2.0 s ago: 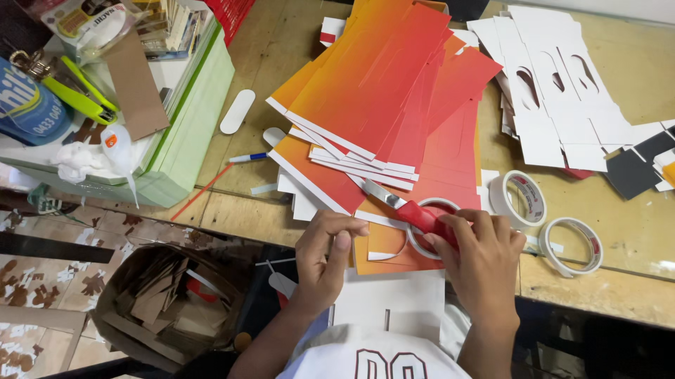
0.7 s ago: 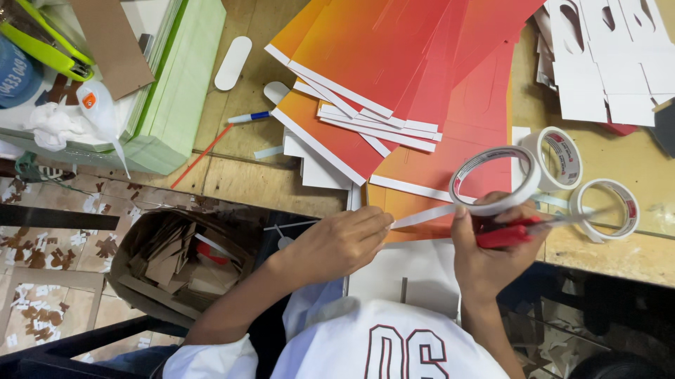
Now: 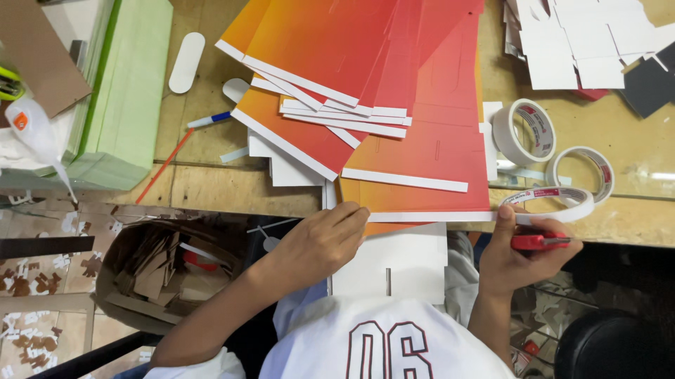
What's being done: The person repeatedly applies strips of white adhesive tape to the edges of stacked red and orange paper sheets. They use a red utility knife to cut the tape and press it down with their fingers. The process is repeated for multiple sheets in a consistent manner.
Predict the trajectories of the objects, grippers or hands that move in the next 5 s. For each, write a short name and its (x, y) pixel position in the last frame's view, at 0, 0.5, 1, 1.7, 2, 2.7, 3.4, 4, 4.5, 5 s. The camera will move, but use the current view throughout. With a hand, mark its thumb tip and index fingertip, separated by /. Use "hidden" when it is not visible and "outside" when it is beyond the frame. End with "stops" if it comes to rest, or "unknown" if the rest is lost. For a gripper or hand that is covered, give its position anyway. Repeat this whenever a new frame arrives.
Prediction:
narrow white tape roll: (546, 204) (545, 204) (549, 203) (537, 182) (537, 186) (568, 175) (633, 236) (557, 220) (547, 216) (474, 226)
red utility knife: (538, 242) (531, 230) (525, 224) (520, 267) (505, 249) (559, 257) (612, 281) (593, 253) (550, 247) (453, 251)
red-orange paper sheet: (427, 126) (427, 126) (427, 126) (427, 126) (427, 126) (427, 126) (444, 103) (426, 93) stops
red-orange paper sheet: (432, 198) (432, 198) (432, 198) (432, 198) (432, 198) (432, 198) (451, 158) (426, 153) stops
left hand: (361, 221)/(347, 241) (363, 222)/(355, 234) (414, 232)/(401, 224) (505, 168)/(511, 169) (504, 176)/(510, 180) (537, 197)/(545, 193) (469, 172)/(491, 148) (502, 224)/(485, 235) (437, 238)/(419, 200) (397, 223)/(386, 219)
right hand: (511, 204)/(538, 230) (503, 202)/(531, 222) (501, 202)/(532, 216) (503, 290)/(533, 262) (494, 263)/(530, 259) (515, 240)/(573, 216) (652, 273)/(661, 245) (629, 260)/(606, 228) (492, 202)/(525, 202) (416, 222)/(433, 217)

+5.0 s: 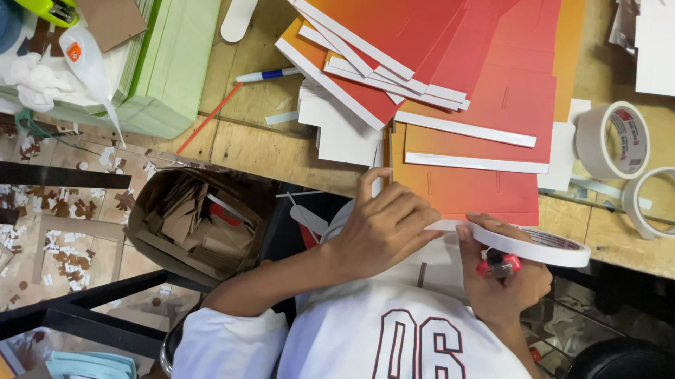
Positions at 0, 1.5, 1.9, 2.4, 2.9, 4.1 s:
narrow white tape roll: (530, 243) (522, 240) (563, 235) (639, 215) (629, 215) (569, 178)
red utility knife: (499, 265) (487, 261) (566, 281) (596, 245) (583, 239) (592, 292)
left hand: (443, 225)/(432, 219) (411, 235)/(410, 220) (408, 234)/(403, 223) (408, 232)/(402, 222) (407, 232)/(399, 224) (559, 192)/(563, 190)
right hand: (463, 226)/(483, 225) (455, 225)/(480, 224) (509, 224)/(536, 232) (576, 203)/(588, 209) (565, 205)/(577, 212) (559, 309)/(608, 297)

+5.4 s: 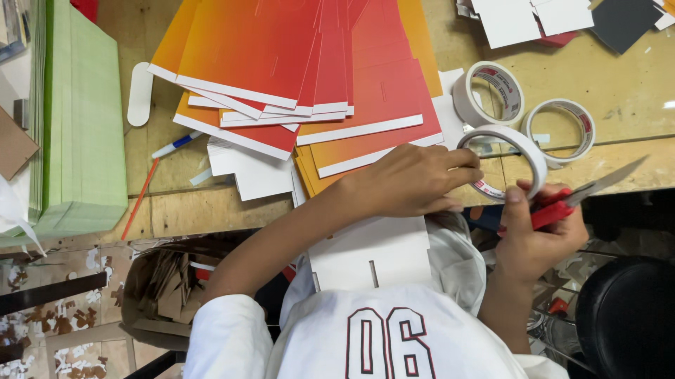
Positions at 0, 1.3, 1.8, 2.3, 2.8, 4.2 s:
narrow white tape roll: (501, 163) (560, 186) (480, 180) (494, 187) (476, 197) (448, 191)
red utility knife: (561, 205) (562, 228) (515, 214) (506, 238) (460, 243) (425, 229)
red-orange paper sheet: (378, 76) (361, 66) (360, 72) stops
red-orange paper sheet: (380, 140) (401, 95) (399, 81) stops
red-orange paper sheet: (332, 184) (367, 160) (370, 155) stops
fanned stack of taped red-orange sheets: (264, 61) (253, 66) (242, 90) stops
left hand: (461, 208)/(476, 176) (433, 202)/(427, 132) (424, 215)/(415, 221) (422, 244)/(398, 183) (369, 222)/(349, 220) (355, 224)/(335, 221)
right hand: (515, 185)/(527, 187) (578, 214)/(562, 202) (547, 200)/(515, 168) (448, 196)/(481, 199) (414, 203)/(444, 203) (396, 200)/(417, 197)

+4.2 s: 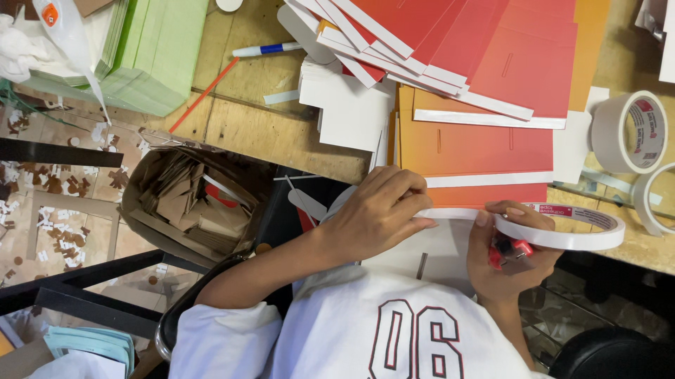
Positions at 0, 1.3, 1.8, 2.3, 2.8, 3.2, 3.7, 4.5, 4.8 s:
narrow white tape roll: (559, 225) (562, 225) (561, 225) (560, 225) (555, 221) (608, 220) (639, 219) stops
red utility knife: (510, 253) (516, 250) (514, 249) (513, 249) (509, 247) (583, 255) (591, 239) (584, 232) (579, 229)
left hand: (437, 219)/(420, 209) (441, 219)/(427, 207) (440, 222)/(425, 207) (433, 224)/(425, 202) (403, 224)/(406, 217) (410, 224)/(400, 218) stops
right hand: (486, 210)/(516, 217) (489, 208)/(523, 216) (486, 210)/(523, 216) (486, 210)/(522, 217) (484, 208)/(514, 214) (547, 206)/(550, 211) (577, 204)/(588, 211) (573, 204)/(576, 210) (567, 202)/(571, 217)

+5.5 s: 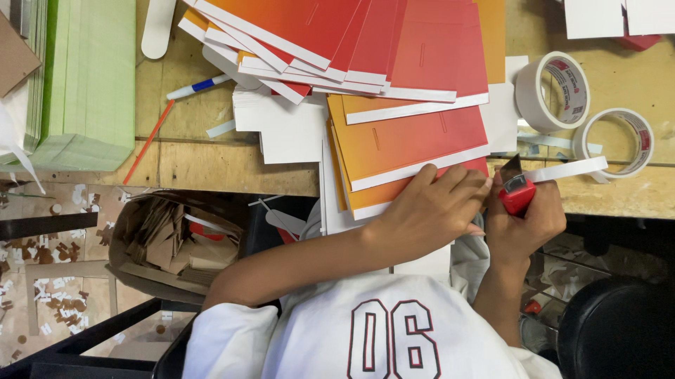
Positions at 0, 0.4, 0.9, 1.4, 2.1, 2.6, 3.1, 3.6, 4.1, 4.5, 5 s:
narrow white tape roll: (564, 171) (534, 150) (459, 158) (444, 172) (569, 200) (582, 213) (597, 229) (562, 216) (540, 202) (532, 207) (540, 209)
red utility knife: (516, 189) (487, 197) (519, 248) (578, 220) (605, 252) (600, 252) (603, 272) (529, 246) (511, 221) (518, 232) (524, 238)
red-orange paper sheet: (423, 46) (423, 46) (423, 46) (423, 46) (423, 46) (423, 46) (423, 46) (428, 29) (419, 32) (425, 32) (403, 23)
red-orange paper sheet: (467, 61) (467, 61) (467, 61) (467, 61) (467, 61) (467, 61) (467, 61) (479, 43) (462, 51) (467, 56) (446, 34)
red-orange paper sheet: (411, 142) (411, 142) (411, 142) (411, 142) (411, 142) (411, 142) (414, 134) (424, 119) (405, 129) (416, 138) (396, 107)
red-orange paper sheet: (406, 189) (406, 189) (406, 189) (406, 189) (406, 189) (433, 189) (434, 180) (464, 156) (428, 177) (428, 185) (415, 137)
fanned stack of taped red-orange sheets: (306, 32) (306, 32) (306, 32) (306, 32) (306, 32) (306, 32) (306, 32) (306, 32) (290, 7) (287, 3) (273, 1)
left hand: (482, 234)/(474, 189) (470, 200)/(508, 167) (446, 162)/(445, 194) (443, 166)/(431, 200) (495, 217)/(503, 201) (479, 169)/(473, 180) (432, 177)/(462, 150) (439, 152)/(478, 132) (444, 172)/(468, 158) (449, 191)/(465, 170) (421, 158)/(438, 131)
right hand: (497, 172)/(518, 186) (484, 198)/(503, 182) (506, 271)/(542, 250) (561, 235)/(598, 230) (581, 224)/(586, 227) (578, 227)/(573, 222) (658, 279)/(609, 241) (506, 209)/(496, 205) (492, 197)/(491, 202) (496, 198)/(512, 194) (499, 201)/(478, 195)

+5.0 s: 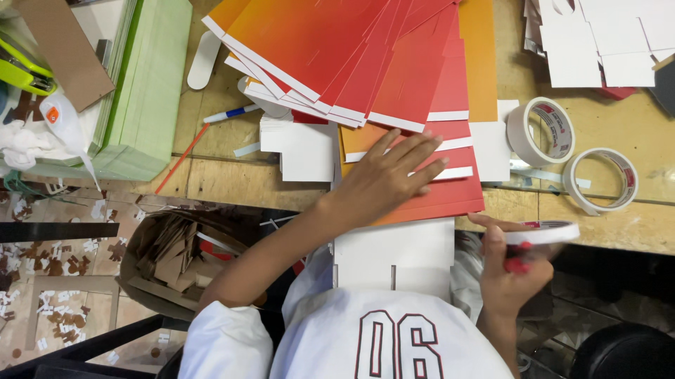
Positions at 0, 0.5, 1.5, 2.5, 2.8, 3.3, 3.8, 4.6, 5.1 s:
narrow white tape roll: (536, 232) (542, 244) (546, 226) (475, 212) (471, 208) stops
red utility knife: (522, 258) (565, 278) (550, 261) (452, 241) (446, 234) (444, 234) (444, 235) stops
red-orange paper sheet: (413, 68) (406, 84) stops
red-orange paper sheet: (422, 162) (404, 164) stops
fanned stack of taped red-orange sheets: (311, 47) (308, 79) stops
left hand: (427, 182)/(442, 159) (486, 256)/(479, 245) (410, 243)/(373, 207) (390, 218)/(378, 211) (388, 216)/(375, 212) (388, 216)/(376, 211) (388, 218)/(375, 209) stops
right hand: (498, 223)/(479, 218) (605, 272)/(587, 268) (496, 216)/(506, 216) (420, 215)/(433, 207) (418, 212)/(430, 204) (418, 209)/(429, 203) (418, 209)/(428, 203) (415, 212)/(428, 203) (414, 217)/(428, 212)

